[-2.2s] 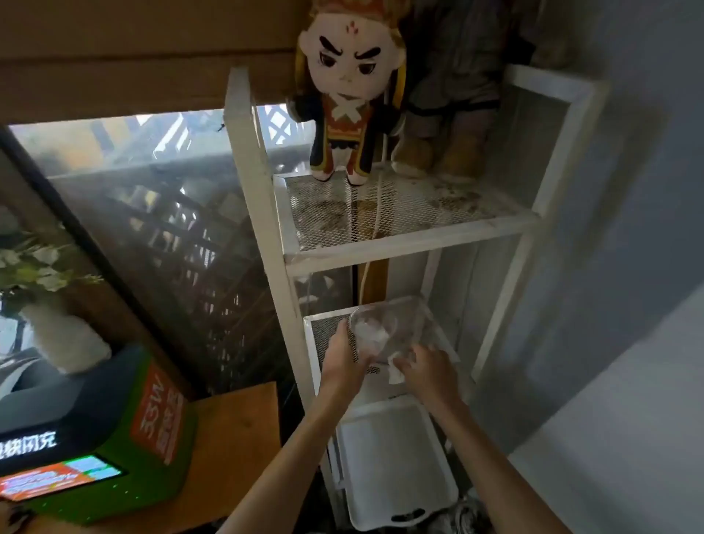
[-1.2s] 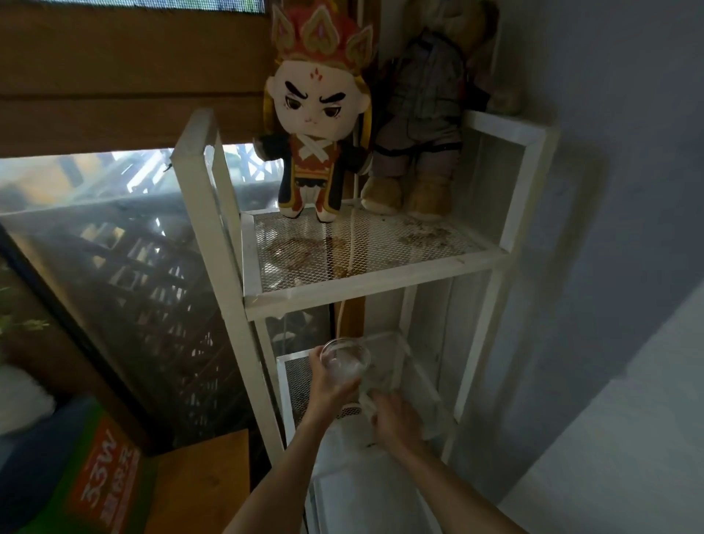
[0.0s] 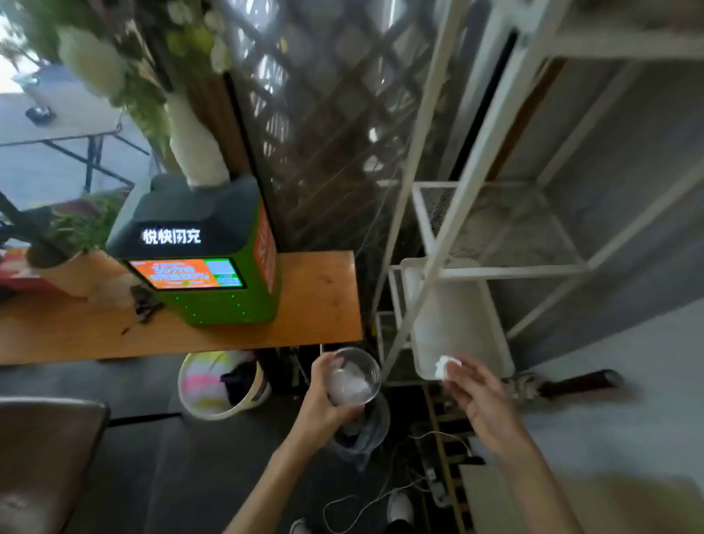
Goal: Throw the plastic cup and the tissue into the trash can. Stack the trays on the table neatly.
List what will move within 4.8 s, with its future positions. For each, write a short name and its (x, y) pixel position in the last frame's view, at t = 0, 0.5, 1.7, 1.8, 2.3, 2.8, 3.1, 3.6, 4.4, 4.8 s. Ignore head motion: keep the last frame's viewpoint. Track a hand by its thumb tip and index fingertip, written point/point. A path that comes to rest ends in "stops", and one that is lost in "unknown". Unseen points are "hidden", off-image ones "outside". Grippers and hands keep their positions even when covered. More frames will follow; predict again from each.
clear plastic cup: (352, 378) (347, 424) (343, 420) (343, 420) hidden hidden hidden hidden hidden hidden
crumpled white tissue: (445, 367) (365, 408) hidden hidden hidden hidden hidden hidden hidden hidden
left hand: (368, 402)/(342, 355) (358, 429)/(339, 408) (322, 436)/(319, 430) (310, 441)/(307, 436) outside outside unknown
right hand: (450, 372)/(448, 360) (366, 403)/(366, 401) (357, 432)/(358, 414) (350, 431)/(351, 414) (201, 485)/(214, 462) outside outside outside unknown

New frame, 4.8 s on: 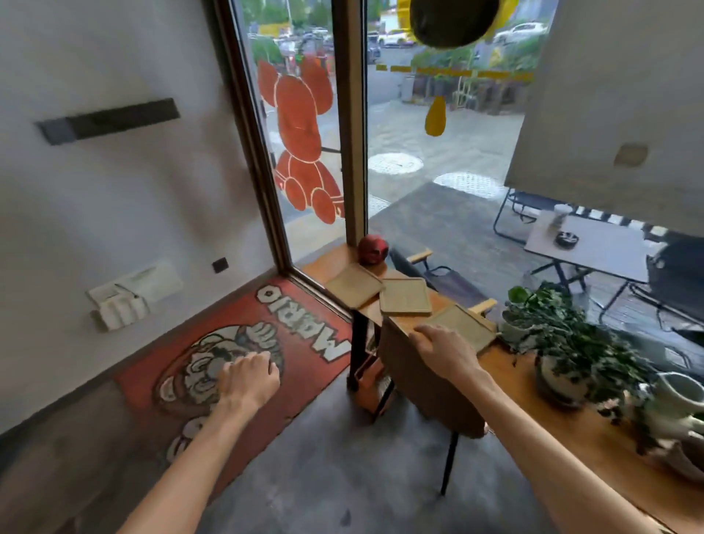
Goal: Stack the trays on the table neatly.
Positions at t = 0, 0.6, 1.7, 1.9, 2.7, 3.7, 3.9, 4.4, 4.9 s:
square wooden tray: (353, 286) (353, 286) (355, 289) (350, 288) (400, 297) (392, 305) (379, 308) (378, 310) (371, 309)
left hand: (271, 361)/(267, 366) (325, 279)/(322, 284) (341, 273)/(341, 274) (335, 274)/(336, 273) (378, 286)/(375, 286) (374, 286)/(372, 286) (365, 285)/(363, 284) (361, 285)/(364, 281) (428, 289)/(431, 294)
right hand: (410, 333)/(413, 327) (406, 293)/(414, 296) (364, 293)/(373, 298) (355, 289)/(366, 296) (426, 293)/(427, 291) (416, 302)/(415, 304) (397, 308)/(394, 307) (389, 304)/(401, 305) (471, 335)/(482, 341)

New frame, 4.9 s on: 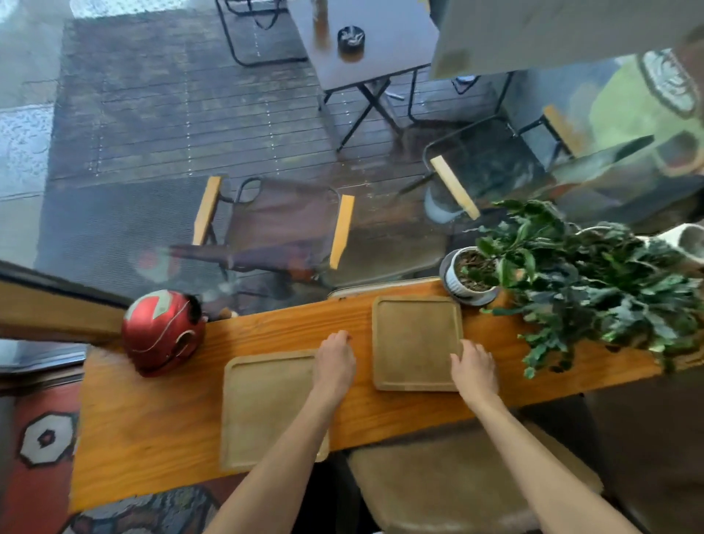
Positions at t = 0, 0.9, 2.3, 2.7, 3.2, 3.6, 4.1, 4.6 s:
square wooden tray: (273, 408) (273, 408) hidden hidden (281, 358) (284, 376) (285, 392) (284, 381)
square wooden tray: hidden hidden hidden hidden (262, 357) (267, 376) (268, 393) (267, 385)
square wooden tray: (417, 344) (338, 350) (278, 414) (274, 434) (268, 382) (272, 399) (273, 414) (273, 406)
left hand: (344, 341)/(349, 337) (290, 345)/(283, 329) (247, 407)/(218, 402) (239, 435)/(228, 411) (223, 397)/(216, 371) (232, 423)/(226, 388) (236, 436)/(223, 380) (234, 431)/(224, 381)
right hand: (455, 354)/(463, 341) (385, 357)/(393, 335) (300, 398)/(332, 388) (304, 420)/(323, 409) (311, 383)/(310, 346) (310, 402)/(314, 363) (303, 422)/(327, 365) (308, 417)/(318, 365)

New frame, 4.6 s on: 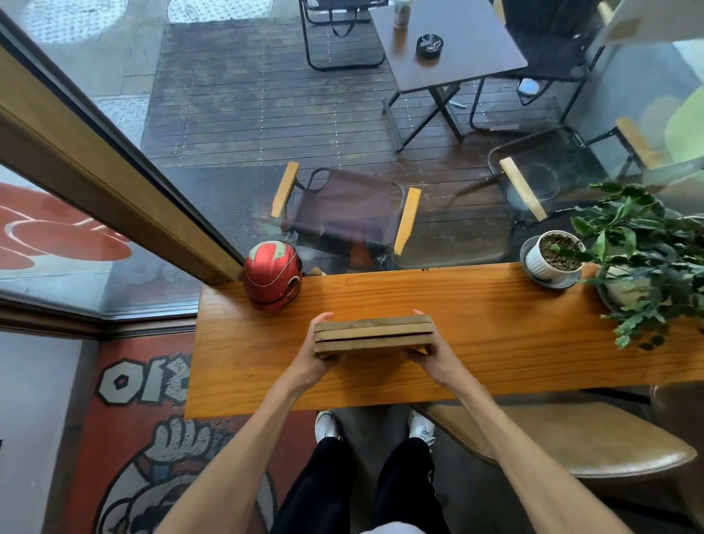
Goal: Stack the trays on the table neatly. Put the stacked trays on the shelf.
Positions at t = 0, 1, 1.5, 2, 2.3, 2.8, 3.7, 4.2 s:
square wooden tray: (374, 345) (377, 361) (467, 384) outside outside hidden hidden outside
left hand: (341, 361)/(333, 319) (342, 341)/(331, 352) (422, 335)/(419, 305) outside outside unknown
right hand: (406, 358)/(414, 316) (413, 338)/(413, 348) (553, 383)/(506, 403) outside unknown

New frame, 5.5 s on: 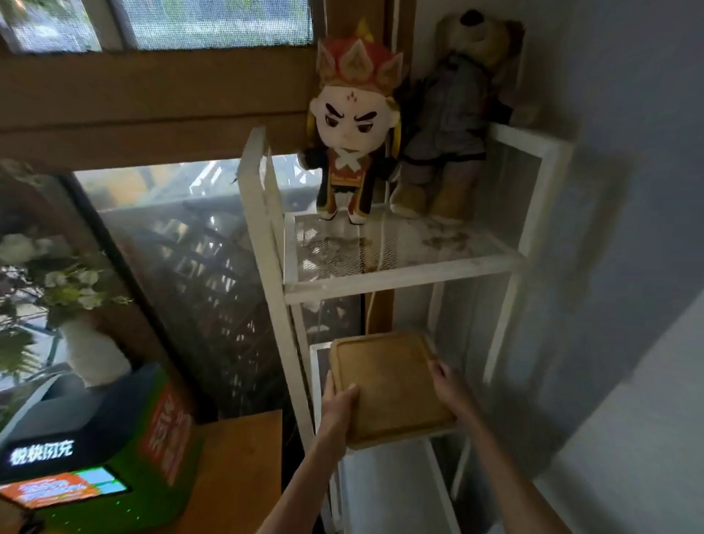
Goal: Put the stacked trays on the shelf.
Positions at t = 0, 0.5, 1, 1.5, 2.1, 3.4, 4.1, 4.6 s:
square wooden tray: (389, 385) (386, 380) (386, 382) (381, 376) (382, 376) (382, 370) (384, 373) (385, 376)
left hand: (358, 384)/(337, 367) (362, 382)/(339, 366) (355, 386)/(332, 369) (361, 384)/(332, 366) (377, 424)/(331, 376) (369, 418)/(334, 379) (343, 373)/(329, 368) (358, 379)/(336, 365)
right hand: (430, 356)/(423, 360) (423, 359)/(415, 367) (429, 354)/(415, 362) (413, 366)/(420, 354) (404, 424)/(428, 365) (411, 410)/(422, 366) (421, 347)/(413, 349) (419, 359)/(415, 351)

